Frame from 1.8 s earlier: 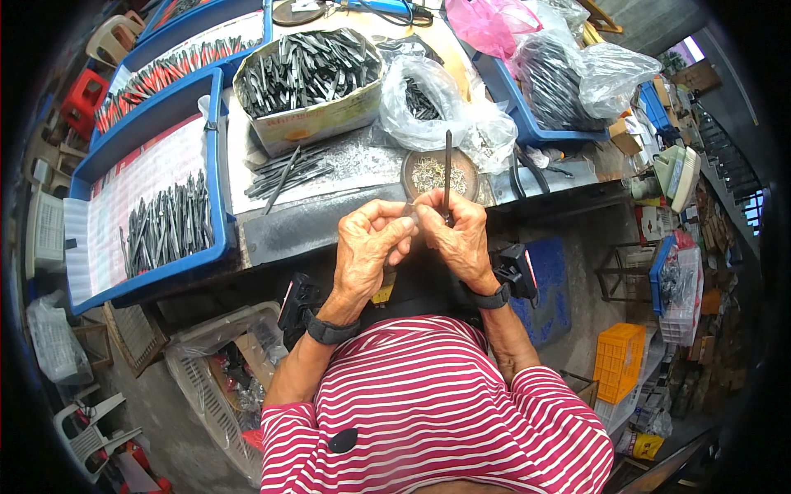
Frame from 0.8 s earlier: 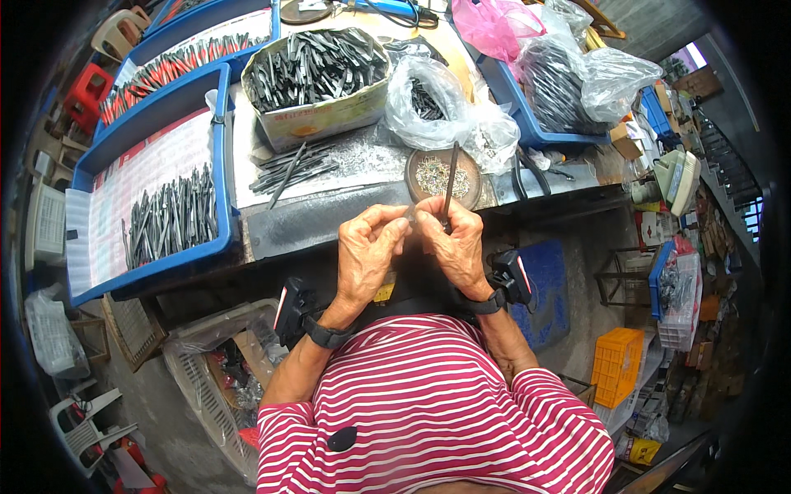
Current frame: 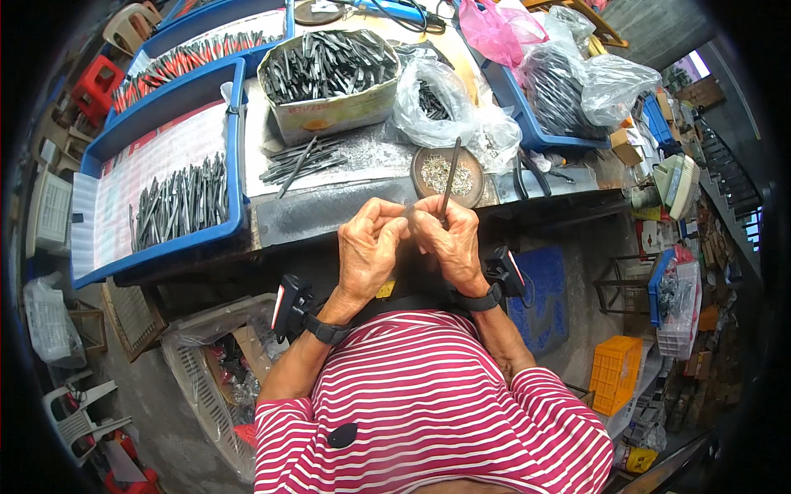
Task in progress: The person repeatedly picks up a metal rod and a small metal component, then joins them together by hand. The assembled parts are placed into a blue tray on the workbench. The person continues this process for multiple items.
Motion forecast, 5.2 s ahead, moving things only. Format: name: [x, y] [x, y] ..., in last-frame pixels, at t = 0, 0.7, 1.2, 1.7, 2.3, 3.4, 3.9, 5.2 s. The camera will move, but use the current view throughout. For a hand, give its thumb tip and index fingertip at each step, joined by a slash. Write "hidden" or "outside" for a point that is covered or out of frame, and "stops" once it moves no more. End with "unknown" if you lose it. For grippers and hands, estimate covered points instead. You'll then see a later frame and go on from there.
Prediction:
thin metal tool with dark cylindrical handle: [446, 196] [441, 200] [440, 199] [441, 197] [435, 197] [437, 197] [496, 114] [498, 135]
right hand: [417, 212]/[415, 217] [412, 216]/[409, 221] [410, 215]/[408, 221] [411, 211]/[409, 215] [410, 214]/[408, 218] [414, 213]/[404, 207] [485, 123]/[480, 124] [492, 141]/[493, 143]

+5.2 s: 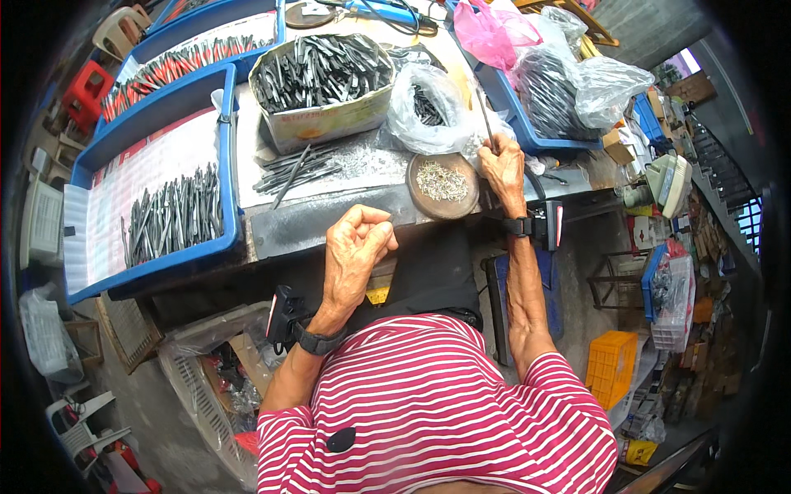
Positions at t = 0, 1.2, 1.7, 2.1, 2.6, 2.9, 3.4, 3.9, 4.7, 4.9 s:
thin metal tool with dark cylindrical handle: [492, 138] [434, 196] [428, 216] [439, 192] [430, 182] [423, 191] [430, 185] [464, 95] [416, 87] [417, 89]
left hand: [388, 224]/[390, 220] [384, 219]/[388, 208] [381, 222]/[386, 212] [381, 228]/[387, 218] [378, 220]/[379, 209] [371, 216]/[374, 207] [374, 215]/[379, 207] [377, 218]/[380, 210] [378, 226]/[382, 215] [376, 226]/[381, 217]
right hand: [486, 145]/[487, 147] [401, 217]/[405, 202] [398, 221]/[403, 206] [400, 222]/[405, 196] [392, 210]/[396, 185] [388, 205]/[389, 184] [407, 187]/[397, 177] [447, 107]/[443, 100] [412, 97]/[421, 100] [415, 101]/[428, 105]

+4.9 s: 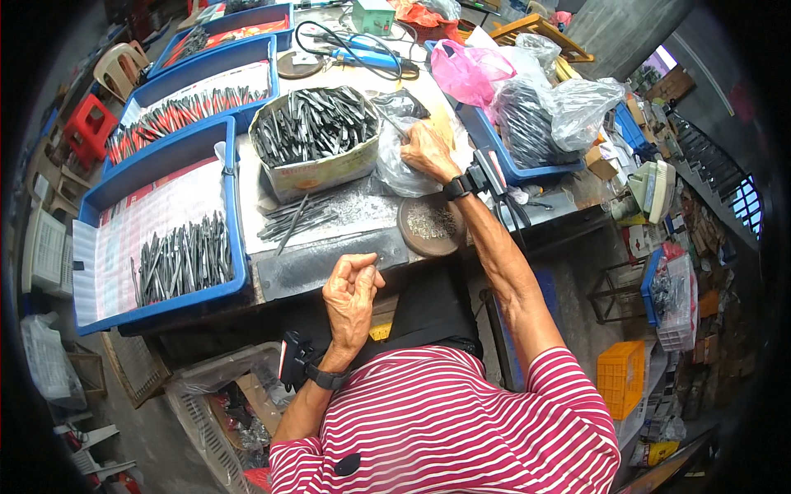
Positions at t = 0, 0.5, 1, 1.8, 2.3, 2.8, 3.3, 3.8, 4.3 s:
thin metal tool with dark cylindrical handle: [403, 133] [430, 133] [444, 139] [448, 174] [418, 226] [417, 230] [420, 233] [416, 218] [437, 204]
slim dark metal rod: [377, 261] [379, 258] [385, 258] [386, 259] [381, 260] [385, 259] [386, 265] [379, 256] [364, 245]
left hand: [372, 267]/[376, 258] [375, 265]/[378, 258] [380, 265]/[384, 256] [381, 264]/[385, 255] [380, 268]/[376, 257] [383, 270]/[379, 262] [383, 272]/[381, 269] [378, 263]/[372, 255] [362, 253]/[360, 247]
right hand: [402, 145]/[415, 148] [419, 151]/[422, 158] [430, 144]/[428, 152] [426, 187]/[422, 174] [398, 229]/[392, 227] [395, 235]/[392, 232] [393, 245]/[393, 241] [387, 235]/[386, 229] [429, 205]/[409, 195]

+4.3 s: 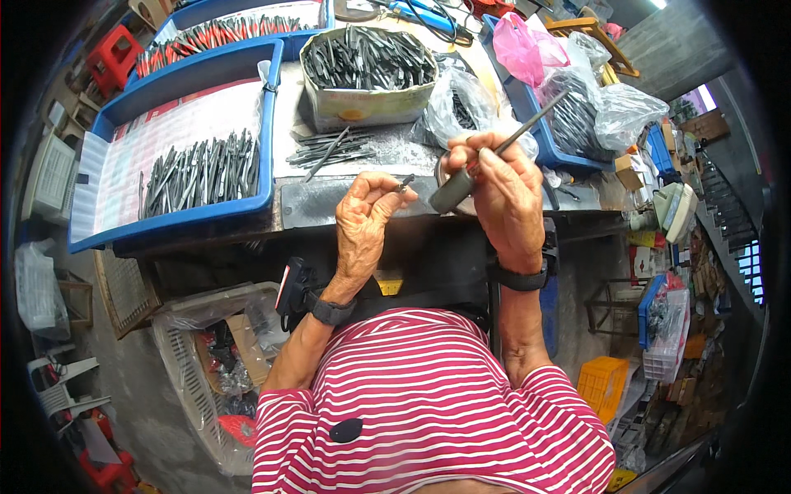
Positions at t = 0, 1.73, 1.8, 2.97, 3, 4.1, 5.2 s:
thin metal tool with dark cylindrical handle: [494, 153] [479, 168] [477, 164] [463, 183] [464, 182] [560, 429] [586, 399]
slim dark metal rod: [403, 185] [406, 177] [408, 179] [424, 197] [425, 196] hidden hidden
left hand: [399, 193]/[398, 186] [403, 193]/[396, 181] [407, 194]/[398, 181] [424, 205]/[425, 193] [426, 205]/[425, 193] [317, 148]/[327, 135] [320, 62]/[329, 50]
right hand: [487, 152]/[467, 139] [464, 164]/[452, 162] [454, 175]/[448, 168] [433, 197]/[434, 196] [433, 196]/[433, 198] [615, 426]/[604, 418] [621, 408]/[602, 416]

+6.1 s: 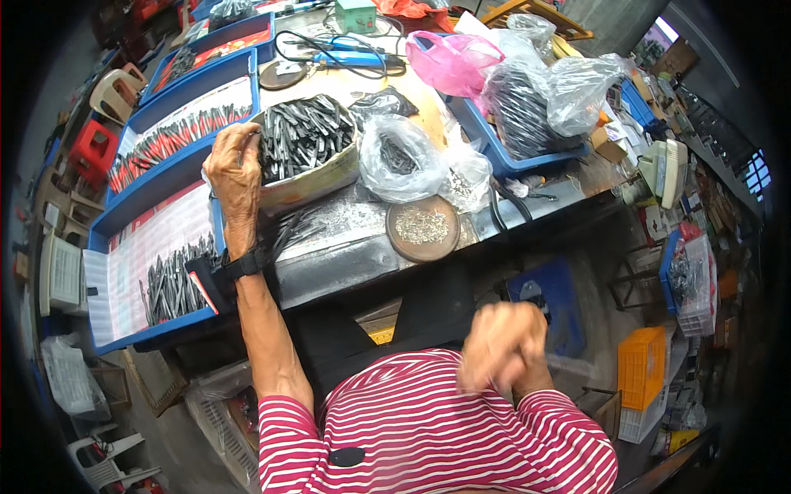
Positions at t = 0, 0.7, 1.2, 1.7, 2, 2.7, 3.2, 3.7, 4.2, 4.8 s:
thin metal tool with dark cylindrical handle: hidden [399, 153] [442, 160] [444, 189] [425, 211] [427, 235] [440, 233] stops
slim dark metal rod: hidden [257, 186] [347, 234] [384, 245] [384, 246] [395, 265] [403, 262] [403, 267] stops
left hand: [255, 137]/[256, 128] [236, 184]/[237, 168] [347, 237]/[352, 218] [384, 255]/[390, 246] [384, 256]/[389, 247] [398, 272]/[394, 260] [404, 276]/[399, 263] [405, 279]/[404, 271] stops
right hand: [515, 377]/[479, 374] [405, 170]/[407, 163] [426, 171]/[431, 174] [426, 212]/[425, 215] [409, 237]/[405, 234] [405, 263]/[405, 263] [415, 237]/[412, 242] [411, 237]/[409, 245] [406, 245]/[408, 249] [410, 248]/[408, 248]

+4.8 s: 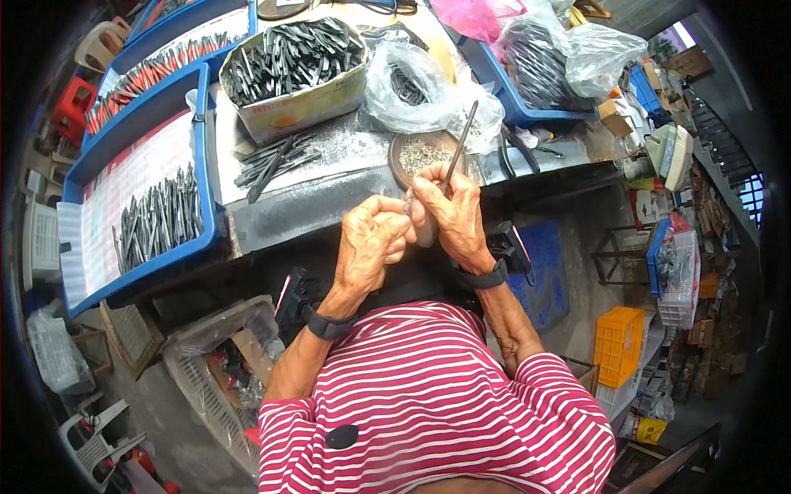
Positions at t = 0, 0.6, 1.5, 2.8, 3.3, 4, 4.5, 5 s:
thin metal tool with dark cylindrical handle: [449, 174] [427, 153] [463, 149] [439, 170] [438, 163] [431, 167] stops
slim dark metal rod: [407, 205] [379, 207] [405, 179] [403, 176] [400, 182] [395, 189] [393, 187] [388, 188]
left hand: [407, 218]/[407, 212] [379, 212]/[375, 204] [402, 187]/[401, 180] [399, 183]/[397, 177] [400, 189]/[396, 183] [393, 196]/[391, 191] [389, 196]/[389, 191] [384, 197]/[386, 193]
right hand: [415, 182]/[413, 183] [432, 168]/[440, 159] [434, 157]/[433, 160] [412, 171]/[414, 176] [409, 177]/[407, 184] [405, 187]/[405, 197] [404, 184]/[402, 196] [398, 184]/[399, 197]

